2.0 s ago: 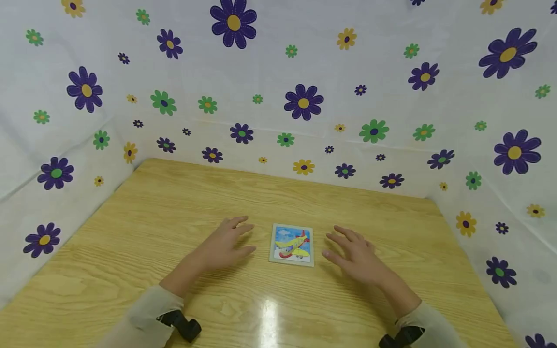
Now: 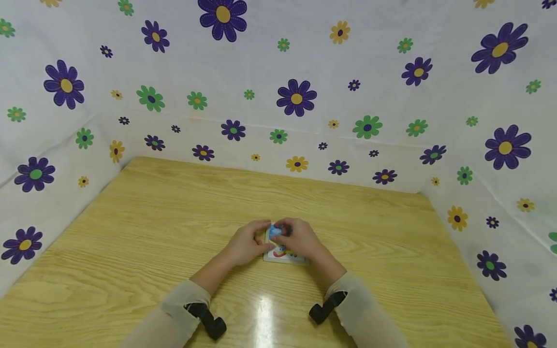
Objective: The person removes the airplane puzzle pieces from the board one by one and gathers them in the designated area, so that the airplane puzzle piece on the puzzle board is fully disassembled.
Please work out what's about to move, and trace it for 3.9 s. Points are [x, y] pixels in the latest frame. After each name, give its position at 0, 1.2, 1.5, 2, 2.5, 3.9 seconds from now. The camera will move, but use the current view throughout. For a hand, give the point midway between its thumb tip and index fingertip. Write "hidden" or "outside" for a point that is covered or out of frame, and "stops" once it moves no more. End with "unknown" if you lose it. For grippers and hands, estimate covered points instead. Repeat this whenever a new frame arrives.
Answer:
blue cloud corner puzzle piece: [275, 231] [275, 230] [275, 231] [275, 230] [279, 230] [312, 232]
right hand: [275, 230] [274, 231] [274, 229] [274, 229] [280, 226] [314, 227]

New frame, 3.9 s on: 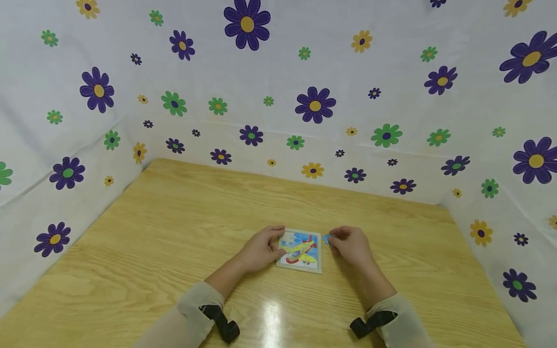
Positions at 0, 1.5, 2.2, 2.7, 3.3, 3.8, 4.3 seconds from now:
blue sky edge puzzle piece: [301, 238] [299, 236] [298, 237] [301, 236] [332, 235] [346, 237] [345, 238]
right hand: [329, 234] [296, 234] [301, 234] [305, 232] [334, 229] [345, 234] [345, 234]

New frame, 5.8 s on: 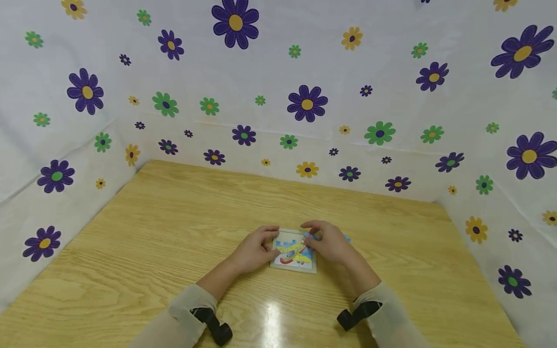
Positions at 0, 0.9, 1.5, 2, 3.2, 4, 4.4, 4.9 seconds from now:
red airplane tail puzzle piece: [308, 238] [331, 238] [354, 239] [362, 239] [358, 240] [362, 242] stops
right hand: [303, 231] [333, 232] [355, 233] [360, 236] [355, 234] [320, 237] [308, 238] [293, 241]

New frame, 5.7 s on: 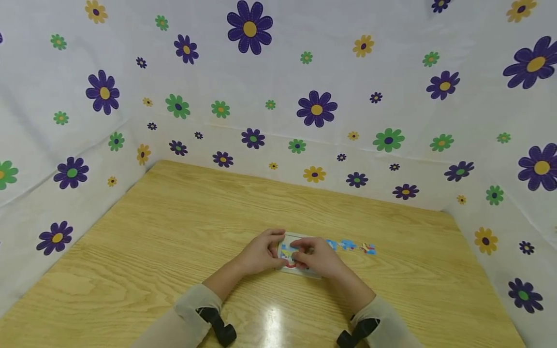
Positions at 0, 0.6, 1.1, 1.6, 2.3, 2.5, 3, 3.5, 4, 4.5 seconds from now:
yellow wingtip puzzle piece: [287, 251] [290, 249] [306, 246] [323, 249] [328, 254] [328, 255] hidden hidden hidden hidden
right hand: [292, 247] [295, 246] [313, 242] [328, 246] [331, 249] [331, 249] [320, 246] [304, 247] [300, 246] [302, 243]

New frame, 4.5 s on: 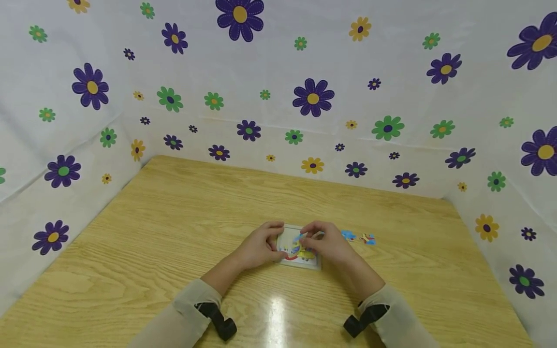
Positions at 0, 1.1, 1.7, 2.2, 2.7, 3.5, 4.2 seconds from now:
airplane fuselage puzzle piece: [299, 243] [327, 243] [341, 245] [345, 247] [346, 247] [346, 247] hidden
right hand: [301, 236] [329, 241] [344, 241] [350, 243] [350, 244] [350, 243] [339, 239]

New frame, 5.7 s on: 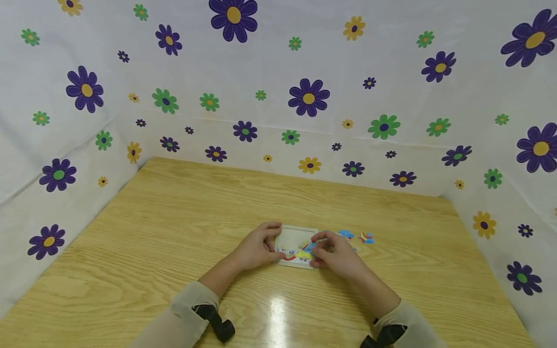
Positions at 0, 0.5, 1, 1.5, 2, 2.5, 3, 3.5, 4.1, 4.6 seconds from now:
blue and yellow puzzle piece: [309, 247] [309, 248] [309, 248] [309, 248] [312, 248] [326, 240] [347, 242] [359, 245] [366, 249] [365, 249]
right hand: [313, 244] [314, 243] [315, 242] [314, 241] [317, 241] [331, 235] [350, 236] [361, 241] [367, 246] [366, 246]

